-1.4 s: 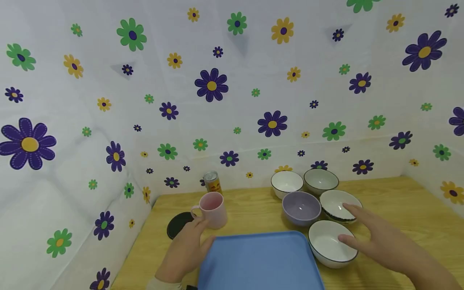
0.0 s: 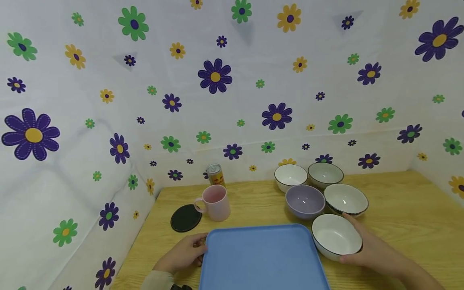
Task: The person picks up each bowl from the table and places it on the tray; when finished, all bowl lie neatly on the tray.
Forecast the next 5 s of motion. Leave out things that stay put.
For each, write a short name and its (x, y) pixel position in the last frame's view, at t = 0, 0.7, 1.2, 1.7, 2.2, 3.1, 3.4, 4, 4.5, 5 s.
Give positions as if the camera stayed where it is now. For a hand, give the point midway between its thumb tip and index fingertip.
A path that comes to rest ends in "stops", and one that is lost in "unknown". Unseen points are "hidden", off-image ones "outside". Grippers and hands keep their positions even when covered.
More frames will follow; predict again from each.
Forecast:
white bowl with dark rim: (336, 237) (337, 236) (321, 232) (289, 232) (267, 226) (233, 230) (228, 233) (219, 236) stops
right hand: (339, 229) (338, 229) (322, 225) (293, 223) (270, 219) (238, 221) (231, 224) (219, 232) (218, 228) (248, 206)

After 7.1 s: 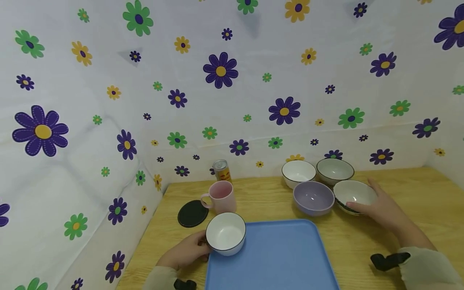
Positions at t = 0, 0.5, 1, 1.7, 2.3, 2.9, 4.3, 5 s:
cream bowl with blue patterned edge: (354, 197) (354, 197) (356, 197) (355, 191) (340, 190) (318, 200) (269, 255) (253, 269)
right hand: (356, 188) (355, 193) (357, 193) (355, 187) (340, 187) (319, 196) (271, 245) (255, 260)

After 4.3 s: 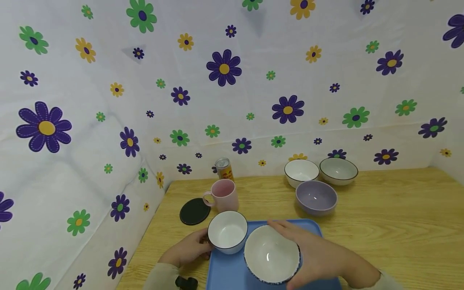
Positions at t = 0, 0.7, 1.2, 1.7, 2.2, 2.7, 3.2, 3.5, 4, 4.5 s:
cream bowl with blue patterned edge: (272, 255) (255, 268) (248, 270) (240, 274) (234, 277) (228, 282) stops
right hand: (274, 245) (257, 259) (248, 261) (239, 265) (234, 268) (231, 275) (232, 276) (238, 268) (260, 233) (297, 192)

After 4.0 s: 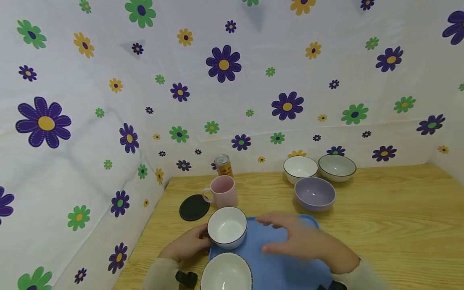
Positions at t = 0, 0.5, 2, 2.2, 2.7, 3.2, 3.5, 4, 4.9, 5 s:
purple bowl: (315, 194) (315, 194) (313, 194) (313, 194) (311, 192) (297, 198) (288, 205) (276, 219) (269, 227) (269, 227)
right hand: (259, 229) (296, 188) (314, 189) (314, 190) (312, 188) (299, 194) (289, 201) (278, 212) (271, 220) (271, 220)

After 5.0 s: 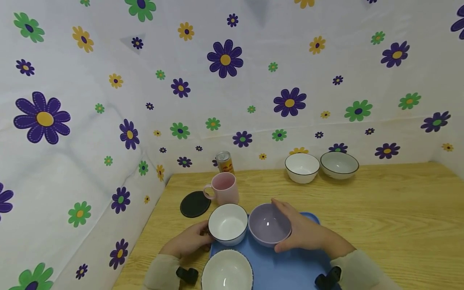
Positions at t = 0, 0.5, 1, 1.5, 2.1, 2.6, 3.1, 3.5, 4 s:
right hand: (272, 218) (276, 206) (291, 193) (314, 172) (340, 159) (340, 160) (340, 162) (340, 164) (346, 165)

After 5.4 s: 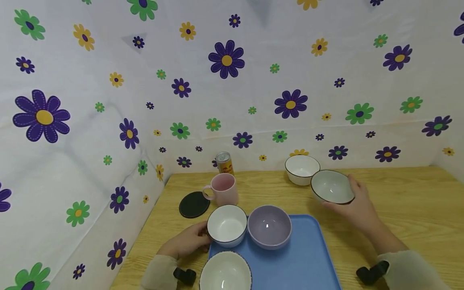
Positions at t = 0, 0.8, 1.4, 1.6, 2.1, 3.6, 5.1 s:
gray-green bowl with brown rim: (333, 188) (320, 199) (307, 214) (303, 224) (292, 247) (282, 275) (281, 280)
right hand: (335, 186) (322, 194) (310, 209) (305, 216) (297, 237) (282, 264) (285, 270)

